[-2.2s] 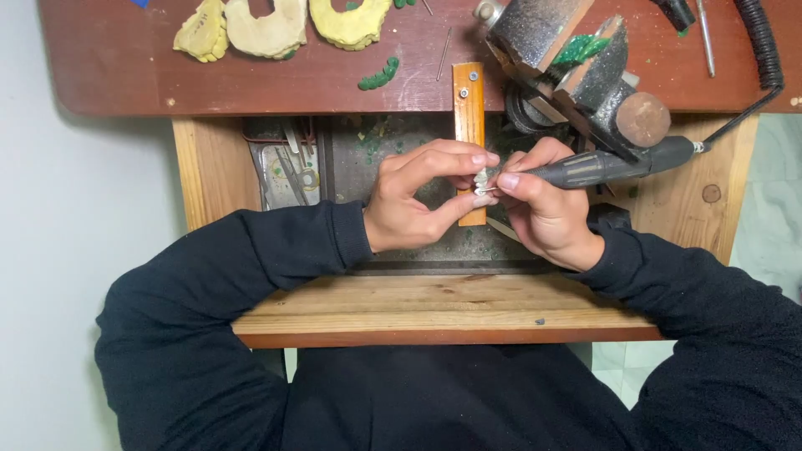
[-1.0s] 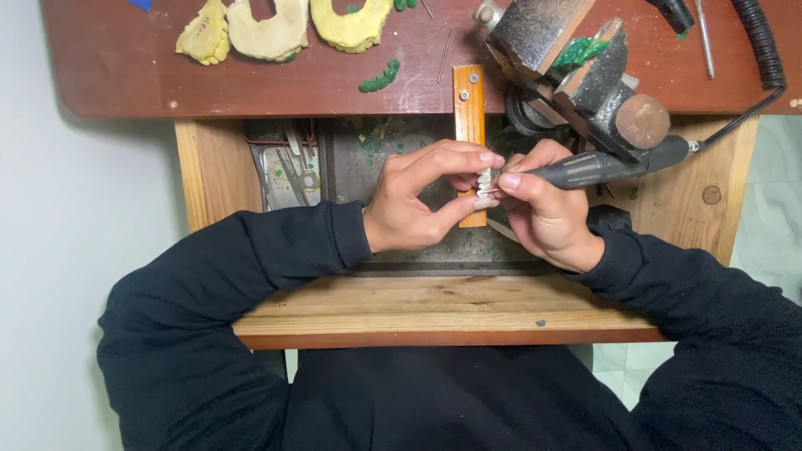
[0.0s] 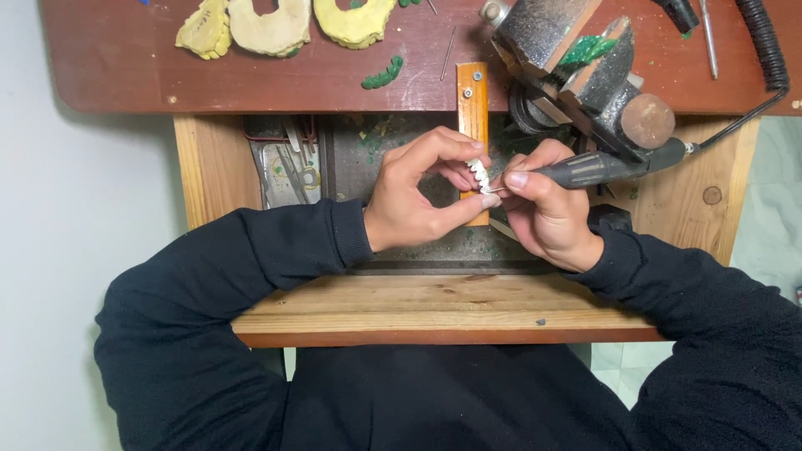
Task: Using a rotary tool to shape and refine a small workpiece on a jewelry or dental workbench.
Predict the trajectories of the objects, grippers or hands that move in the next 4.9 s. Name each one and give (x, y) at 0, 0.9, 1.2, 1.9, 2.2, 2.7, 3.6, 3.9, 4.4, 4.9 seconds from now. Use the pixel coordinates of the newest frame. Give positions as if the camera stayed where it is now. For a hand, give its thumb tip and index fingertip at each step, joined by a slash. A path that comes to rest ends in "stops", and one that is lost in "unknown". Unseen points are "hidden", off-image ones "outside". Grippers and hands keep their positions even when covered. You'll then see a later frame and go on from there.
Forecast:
small silver-white dental teeth piece: (480, 175) (464, 193) stops
left hand: (490, 197)/(482, 151) (481, 205)/(489, 177) stops

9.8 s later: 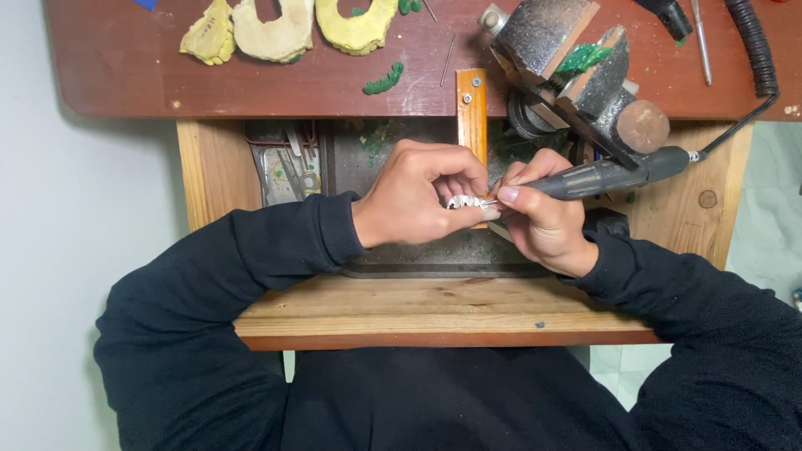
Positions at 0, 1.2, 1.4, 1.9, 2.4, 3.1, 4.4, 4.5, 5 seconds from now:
left hand: (488, 211)/(487, 191) (489, 211)/(487, 191) (489, 212)/(487, 193) (489, 212)/(486, 193) (489, 212)/(485, 195) (487, 213)/(496, 194) (493, 225)/(493, 204) (493, 225)/(493, 204) (493, 232)/(495, 212)

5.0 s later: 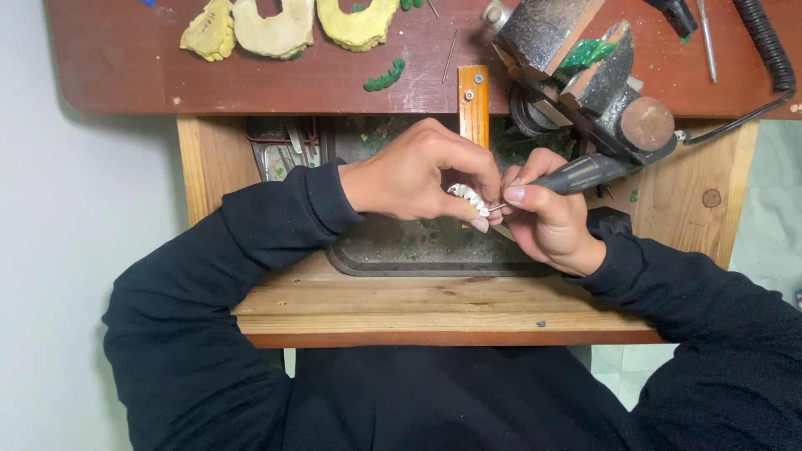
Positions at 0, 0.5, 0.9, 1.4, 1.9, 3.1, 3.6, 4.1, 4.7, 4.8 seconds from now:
small silver-white dental teeth piece: (471, 197) (473, 192) (475, 188) (480, 190) (488, 190) (481, 173) stops
left hand: (494, 230)/(496, 210) (482, 206)/(488, 200) (492, 207)/(472, 186) (485, 201)/(478, 187) (487, 203)/(482, 183) (487, 201)/(489, 145) (488, 194)/(493, 149) (485, 186)/(483, 148) (490, 188)/(487, 152) (491, 189)/(489, 153)
right hand: (508, 192)/(517, 189) (523, 190)/(523, 181) (524, 185)/(522, 181) (517, 195)/(519, 181) (526, 191)/(519, 183) (518, 175)/(524, 162) (513, 181)/(522, 168) (506, 183)/(519, 173) stops

